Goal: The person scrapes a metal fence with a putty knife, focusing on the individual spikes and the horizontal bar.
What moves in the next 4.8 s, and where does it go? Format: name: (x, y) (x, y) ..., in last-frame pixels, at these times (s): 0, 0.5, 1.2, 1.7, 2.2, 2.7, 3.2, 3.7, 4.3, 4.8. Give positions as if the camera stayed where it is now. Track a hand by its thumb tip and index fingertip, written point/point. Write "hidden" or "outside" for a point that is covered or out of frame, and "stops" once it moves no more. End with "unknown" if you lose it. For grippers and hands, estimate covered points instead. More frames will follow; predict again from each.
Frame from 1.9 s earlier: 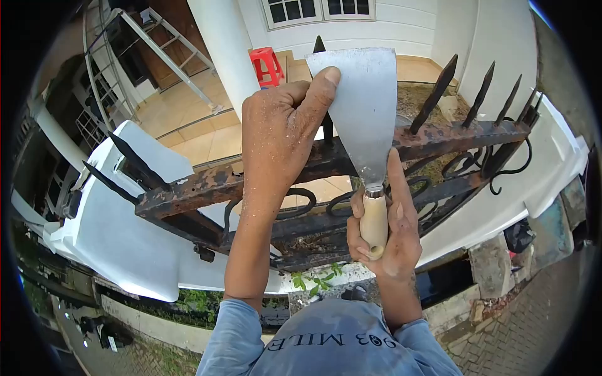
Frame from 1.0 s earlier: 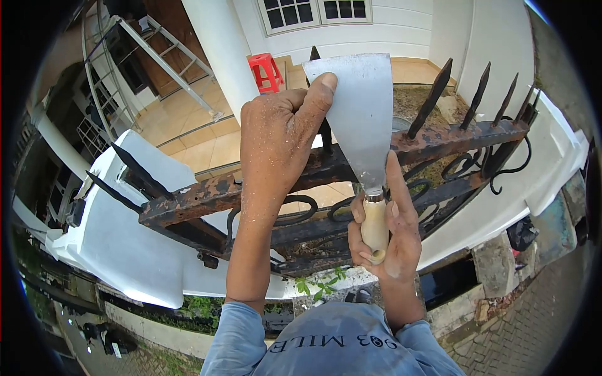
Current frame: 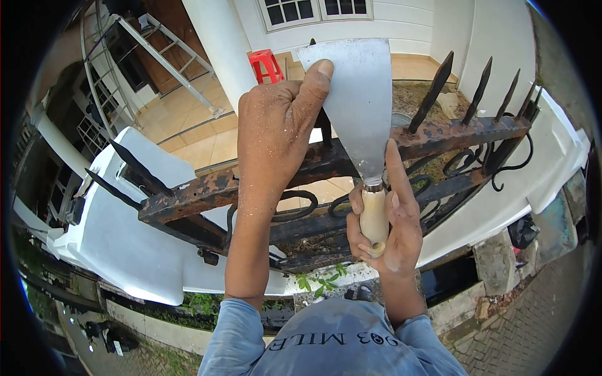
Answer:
metal putty knife with cream handle: (364, 139) (365, 147) (360, 139) (358, 138) (358, 141) (346, 157) (338, 156) (336, 162) (333, 164) (360, 140)
left hand: (332, 71)/(310, 126) (334, 71)/(310, 122) (332, 64)/(307, 119) (327, 65)/(304, 125) (322, 61)/(306, 125) (339, 96)/(325, 112) (330, 94)/(321, 119) (334, 116)/(321, 128) (332, 109)/(313, 133) (294, 87)/(317, 104)
right hand: (393, 201)/(381, 150) (394, 197)/(385, 151) (389, 193)/(379, 142) (381, 200)/(382, 148) (382, 197)/(380, 146) (351, 210)/(368, 162) (337, 210)/(364, 159) (341, 215)/(364, 166) (346, 211)/(356, 163) (371, 197)/(390, 146)

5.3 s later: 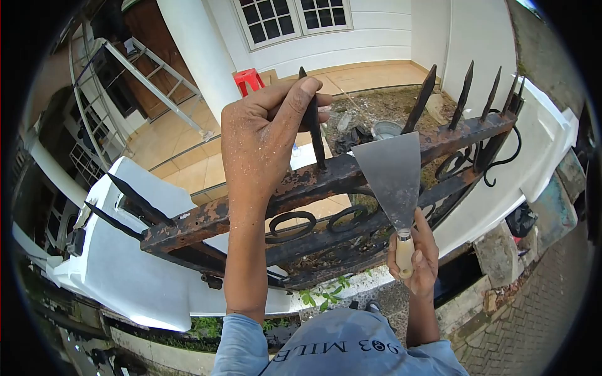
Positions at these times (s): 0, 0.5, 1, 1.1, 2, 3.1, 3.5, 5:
metal putty knife with cream handle: (397, 198) (393, 231) (388, 234) (387, 232) (389, 230) (397, 233) (390, 237) (419, 212)
left hand: (316, 82)/(314, 84) (317, 115)/(305, 114) (319, 103)/(312, 104) (316, 75)/(312, 80) (317, 109)/(293, 104) (311, 109)/(296, 104) (316, 144)/(304, 132) (237, 160)/(240, 148)
right hand: (420, 249)/(410, 207) (413, 268)/(400, 236) (407, 268)/(395, 235) (407, 267)/(395, 235) (413, 263)/(396, 234) (418, 264)/(399, 235) (410, 268)/(392, 237) (410, 265)/(402, 222)

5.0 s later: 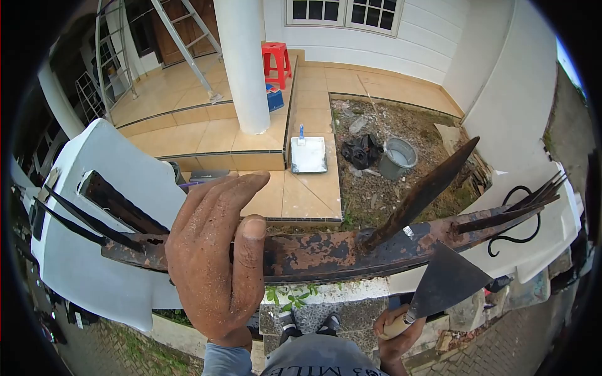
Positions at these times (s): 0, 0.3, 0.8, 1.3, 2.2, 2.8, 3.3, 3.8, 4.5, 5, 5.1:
metal putty knife with cream handle: (435, 293) (440, 298) (453, 297) (448, 294) (446, 286) (441, 298) (412, 283) (417, 283) (426, 283) (423, 276) (421, 284)
left hand: (249, 213)/(256, 180) (258, 215)/(259, 181) (275, 222)/(254, 192) (327, 261)/(270, 204) (92, 271)/(177, 144) (264, 261)/(251, 199) (405, 283)/(378, 171) (433, 237)/(396, 186) (453, 225)/(398, 198) (441, 220)/(397, 192) (443, 226)/(397, 196)
right hand: (409, 349)/(412, 292) (406, 340)/(400, 304) (414, 326)/(415, 303) (415, 319)/(418, 299) (417, 308)/(417, 291) (403, 324)/(409, 302) (404, 336)/(384, 315) (411, 325)/(392, 289) (415, 328)/(402, 281) (414, 327)/(403, 275) (414, 334)/(400, 283)

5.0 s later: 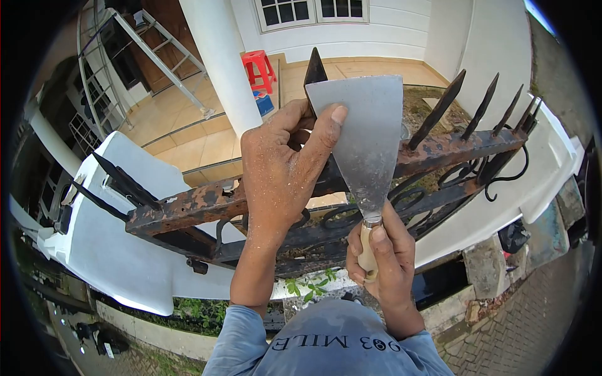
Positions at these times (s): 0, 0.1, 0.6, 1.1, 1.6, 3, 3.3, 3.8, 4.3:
metal putty knife with cream handle: (366, 170) (367, 178) (367, 177) (368, 175) (366, 168) (365, 174) (362, 165) (360, 165) (350, 165)
left hand: (342, 110)/(323, 113) (346, 113)/(325, 116) (344, 108)/(324, 116) (346, 101)/(324, 126) (340, 94)/(315, 135) (348, 86)/(315, 137) (341, 80)/(317, 135) (346, 87)/(317, 137) (350, 120)/(327, 127)
right hand: (380, 225)/(362, 187) (382, 233)/(362, 194) (380, 229)/(361, 191) (384, 228)/(361, 188) (384, 223)/(364, 185) (380, 228)/(359, 189) (379, 226)/(357, 188) (374, 220)/(358, 179) (359, 224)/(346, 181)

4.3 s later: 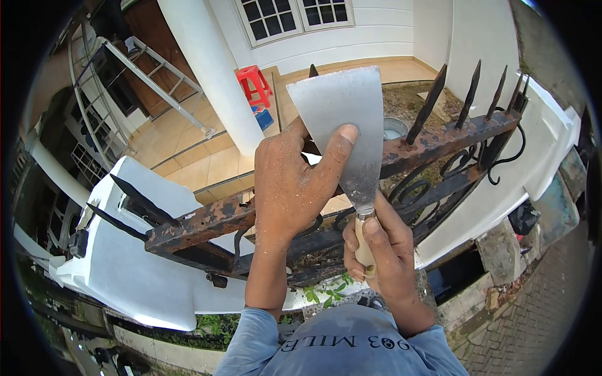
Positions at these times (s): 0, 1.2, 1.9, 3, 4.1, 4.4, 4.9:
metal putty knife with cream handle: (355, 164) (409, 199) (449, 166) (378, 179) (371, 191) (368, 189) (365, 193)
left hand: (350, 124)/(329, 132) (313, 69)/(306, 66) (323, 101)/(307, 106) (324, 159)/(295, 109) (342, 156)/(318, 137) (353, 156)/(327, 140) (347, 153)/(324, 142)
right hand: (369, 216)/(353, 180) (404, 250)/(400, 239) (478, 281)/(425, 201) (408, 225)/(377, 213) (388, 237)/(385, 194) (380, 231)/(377, 189) (378, 234)/(376, 194)

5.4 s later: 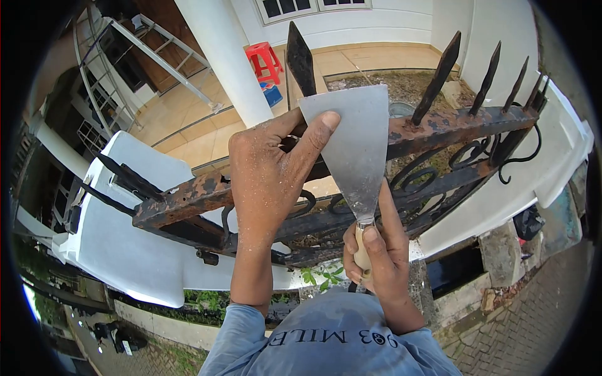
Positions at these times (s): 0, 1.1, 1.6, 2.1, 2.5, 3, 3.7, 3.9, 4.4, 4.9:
metal putty knife with cream handle: (357, 173) (355, 179) (353, 166) (350, 161) (359, 165) (358, 151) (356, 179) (351, 170) (352, 181) (351, 190)
left hand: (334, 114)/(312, 121) (334, 119)/(308, 144) (326, 105)/(302, 150) (324, 101)/(300, 151) (332, 97)/(304, 141) (332, 86)/(304, 137) (342, 139)/(318, 133) (339, 132)/(318, 130) (337, 140)/(318, 139) (332, 150)/(305, 160)
right hand: (369, 229)/(375, 178) (366, 229)/(374, 179) (368, 224)/(373, 174) (367, 219)/(370, 173) (374, 215)/(378, 164) (376, 204)/(374, 157) (369, 226)/(371, 183) (363, 223)/(365, 178) (361, 235)/(368, 189) (350, 241)/(365, 196)

